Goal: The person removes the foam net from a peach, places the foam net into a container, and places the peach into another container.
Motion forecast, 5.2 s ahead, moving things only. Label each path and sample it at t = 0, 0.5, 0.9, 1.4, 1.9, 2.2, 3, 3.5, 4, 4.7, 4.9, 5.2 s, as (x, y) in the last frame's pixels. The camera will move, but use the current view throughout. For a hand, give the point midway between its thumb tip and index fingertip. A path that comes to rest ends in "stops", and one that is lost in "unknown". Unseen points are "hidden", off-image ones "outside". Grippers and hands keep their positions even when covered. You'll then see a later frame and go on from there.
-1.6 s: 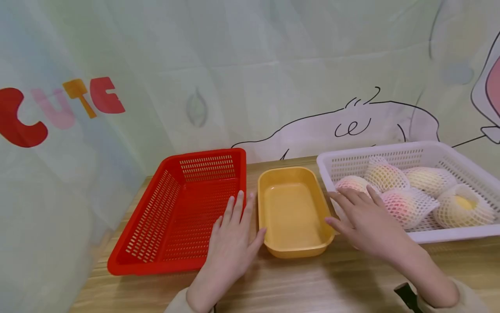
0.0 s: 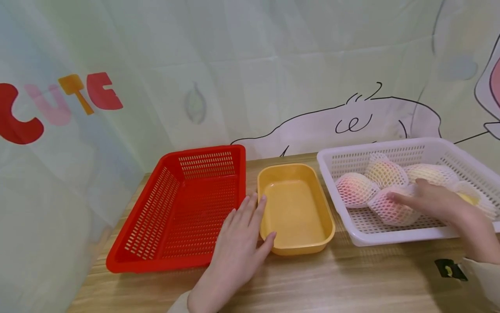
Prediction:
pink and yellow peach: (395, 207) (393, 207) (387, 207) (383, 210) (381, 210) (388, 209) (390, 199) (386, 190) (375, 186) (346, 187) (339, 190) (326, 198)
white foam net: (393, 207) (390, 207) (386, 207) (382, 210) (379, 210) (384, 210) (386, 201) (381, 193) (370, 188) (341, 189) (333, 193) (320, 201)
right hand: (392, 188) (390, 189) (382, 188) (373, 200) (365, 196) (372, 191) (371, 184) (366, 180) (358, 179) (332, 179) (324, 184) (312, 192)

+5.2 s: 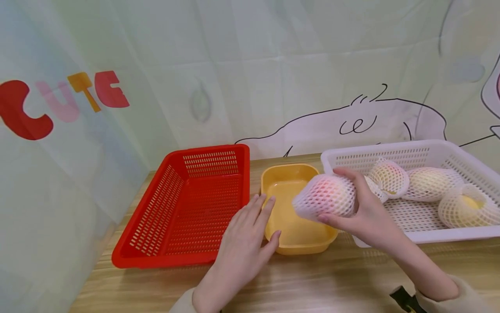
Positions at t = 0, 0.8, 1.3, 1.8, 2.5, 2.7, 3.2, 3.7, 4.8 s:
pink and yellow peach: (331, 197) (314, 209) (312, 211) (308, 214) (305, 216) (302, 218) (296, 219) (293, 219) (288, 216)
white foam net: (327, 197) (309, 210) (305, 212) (301, 216) (299, 220) (296, 223) (293, 223) (292, 222) (298, 218)
left hand: (268, 214) (267, 219) (269, 221) (276, 226) (281, 226) (283, 227) (280, 228) (278, 226) (276, 226)
right hand: (316, 192) (300, 204) (297, 207) (297, 208) (295, 210) (293, 214) (298, 204) (306, 199) (312, 198)

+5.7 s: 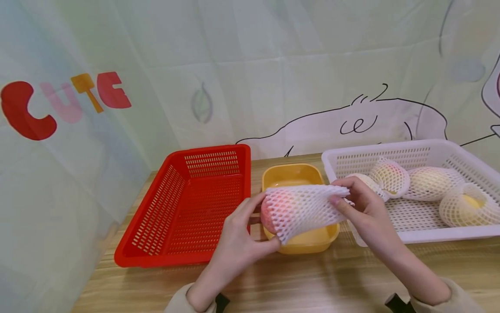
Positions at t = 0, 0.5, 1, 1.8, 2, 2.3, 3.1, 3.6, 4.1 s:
pink and yellow peach: (282, 211) (278, 209) (271, 204) (258, 197) (253, 195) (240, 189) (219, 186) (215, 190) (215, 198)
white foam net: (303, 210) (306, 205) (308, 201) (310, 198) (308, 198) (301, 203) (295, 225) stops
left hand: (269, 212) (266, 210) (261, 205) (249, 197) (243, 194) (230, 188) (210, 188) (205, 191) (207, 197)
right hand: (319, 193) (322, 190) (324, 188) (324, 187) (321, 188) (314, 195) (298, 203) (306, 216) (305, 214)

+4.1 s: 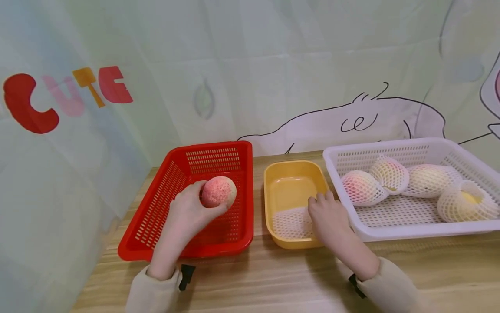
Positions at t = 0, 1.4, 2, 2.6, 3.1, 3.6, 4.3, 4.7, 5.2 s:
pink and yellow peach: (219, 194) (228, 221) (231, 222) (226, 218) stops
left hand: (210, 193) (221, 223) (221, 222) (216, 204) (230, 195) (249, 198) (258, 204) (261, 207) (262, 208)
right hand: (307, 211) (296, 205) (297, 203) (298, 201) (299, 197) (305, 189) (336, 177) (342, 178) (341, 183)

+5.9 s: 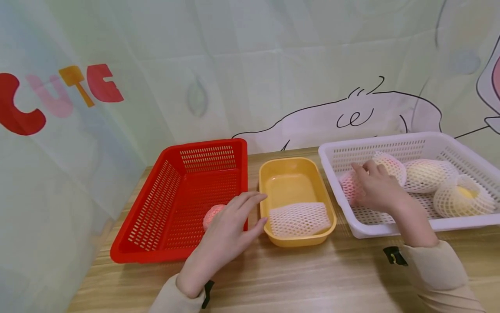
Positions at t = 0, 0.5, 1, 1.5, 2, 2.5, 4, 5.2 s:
pink peach: (357, 187) (360, 190) (362, 194) (364, 196) (369, 187) (371, 172) (307, 180) (285, 186)
white foam net: (357, 187) (360, 190) (362, 194) (363, 196) (368, 187) (372, 171) (312, 180) (291, 185)
right hand: (339, 182) (342, 188) (345, 191) (347, 194) (352, 186) (353, 172) (306, 173) (291, 176)

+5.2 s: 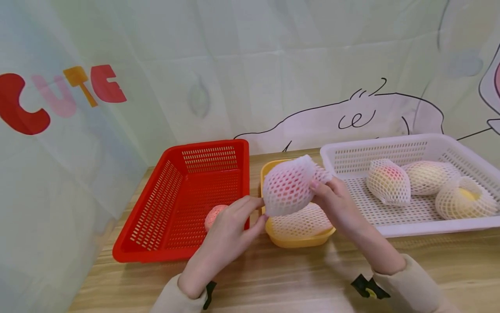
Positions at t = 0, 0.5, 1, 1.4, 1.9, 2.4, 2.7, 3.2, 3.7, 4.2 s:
pink peach: (287, 187) (284, 192) (279, 195) (276, 196) (269, 194) (265, 193) (262, 192) (257, 190) (246, 187) (223, 189)
white foam net: (293, 185) (289, 187) (285, 191) (283, 192) (282, 189) (283, 186) (285, 184) (296, 177) (307, 169) (315, 169)
left hand: (258, 211) (261, 206) (262, 204) (261, 202) (255, 198) (249, 195) (248, 193) (246, 190) (233, 188) (212, 187)
right hand: (293, 177) (292, 176) (286, 181) (287, 185) (291, 179) (297, 173) (301, 169) (309, 164) (319, 160) (322, 158)

